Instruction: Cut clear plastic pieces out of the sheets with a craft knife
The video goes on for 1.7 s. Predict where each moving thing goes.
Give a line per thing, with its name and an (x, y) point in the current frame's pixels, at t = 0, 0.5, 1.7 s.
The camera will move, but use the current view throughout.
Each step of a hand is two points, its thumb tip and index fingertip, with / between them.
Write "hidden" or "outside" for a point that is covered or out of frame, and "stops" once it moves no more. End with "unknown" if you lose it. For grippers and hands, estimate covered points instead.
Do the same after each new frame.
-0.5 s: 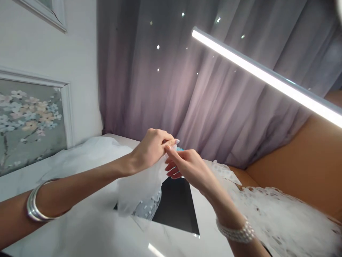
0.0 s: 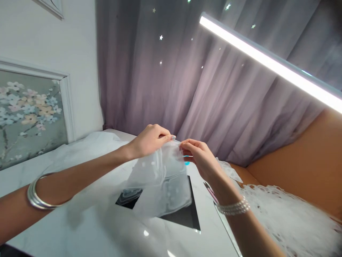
translucent molded plastic sheet: (159, 182) (167, 183) (184, 199)
left hand: (175, 137)/(169, 148) (178, 142)/(175, 153) (186, 173)/(185, 172)
right hand: (178, 145)/(178, 149) (180, 145)/(181, 158) (197, 135)/(198, 143)

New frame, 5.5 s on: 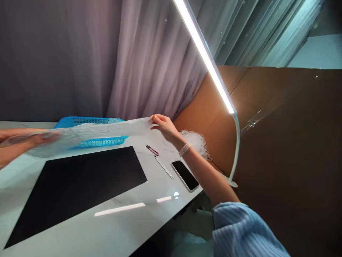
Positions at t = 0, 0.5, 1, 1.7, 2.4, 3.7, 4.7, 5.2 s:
translucent molded plastic sheet: (94, 136) (85, 197) (80, 205) (73, 216) (74, 212) (67, 220) (80, 207) (98, 184)
white craft knife: (164, 167) (160, 163) (158, 160) (154, 143) (115, 151) (114, 164) (105, 175) (132, 149)
clear plastic cutout piece: hidden hidden hidden hidden (112, 160) (112, 160) (112, 159) (119, 154)
right hand: (152, 116)/(153, 121) (166, 158)/(164, 164) (165, 164)/(163, 164) (149, 135)/(147, 139) (117, 154)/(114, 158) (111, 168)/(110, 172) (108, 171)/(102, 170) (130, 151)/(125, 149)

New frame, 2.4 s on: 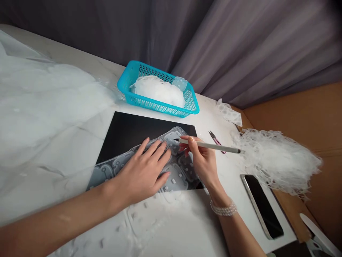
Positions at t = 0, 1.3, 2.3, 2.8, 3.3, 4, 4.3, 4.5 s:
translucent molded plastic sheet: (136, 200) (129, 208) (142, 196) (162, 172) (161, 188) (150, 193) (151, 190) (143, 211)
white craft knife: (207, 146) (201, 167) (178, 177) (217, 152) (259, 162) (210, 161) (226, 157) (231, 169)
clear plastic cutout piece: (175, 139) (175, 139) (175, 138) (185, 134) (198, 147) (184, 154) (168, 144) (166, 152)
left hand: (169, 169)/(170, 152) (169, 168)/(169, 153) (166, 167)/(168, 147) (162, 168)/(175, 147) (188, 130)/(190, 145) (194, 146)/(189, 144) (171, 130)/(176, 130) (165, 137)/(176, 137)
right hand: (188, 137)/(179, 139) (176, 154)/(173, 158) (169, 154)/(162, 147) (203, 138)/(196, 132) (226, 148)/(212, 141) (202, 143)/(213, 151) (210, 136)/(220, 145) (195, 150)/(211, 156)

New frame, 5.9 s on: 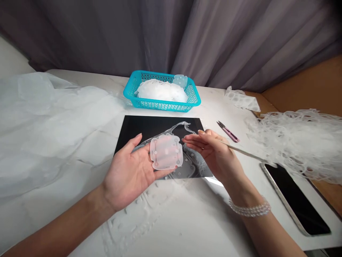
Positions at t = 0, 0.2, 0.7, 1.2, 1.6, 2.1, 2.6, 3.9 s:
translucent molded plastic sheet: (150, 191) (150, 191) (150, 191) (149, 168) (150, 167) (147, 165) (147, 166) (145, 164)
white craft knife: (240, 151) (231, 151) (225, 140) (219, 85) (254, 151) (224, 166) (226, 176) (231, 169)
clear plastic cutout piece: (166, 152) (166, 152) (178, 136) hidden hidden hidden hidden hidden
left hand: (146, 133)/(172, 137) (147, 134)/(172, 138) (153, 141)/(164, 139) (180, 172)/(190, 154) (186, 157)/(190, 138) (185, 169)/(190, 156) stops
right hand: (199, 130)/(207, 143) (190, 137)/(205, 148) (188, 126)/(208, 133) (215, 72)/(210, 85) (224, 132)/(216, 128) (196, 153)/(192, 153) (199, 157)/(193, 157) (202, 151)/(193, 147)

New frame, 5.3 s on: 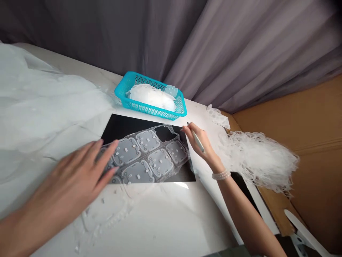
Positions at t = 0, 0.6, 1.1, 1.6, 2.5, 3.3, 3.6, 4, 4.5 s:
translucent molded plastic sheet: (131, 164) (118, 165) (146, 139) (145, 138) (145, 138) (143, 138) (160, 147) (162, 152) (160, 148)
white craft knife: hidden (239, 193) (216, 165) (214, 191) (211, 208) (203, 209) (236, 145) (253, 159) (246, 189)
clear plastic cutout piece: hidden hidden (174, 163) (174, 163) (174, 163) (174, 161) (204, 141) (211, 146) (181, 175)

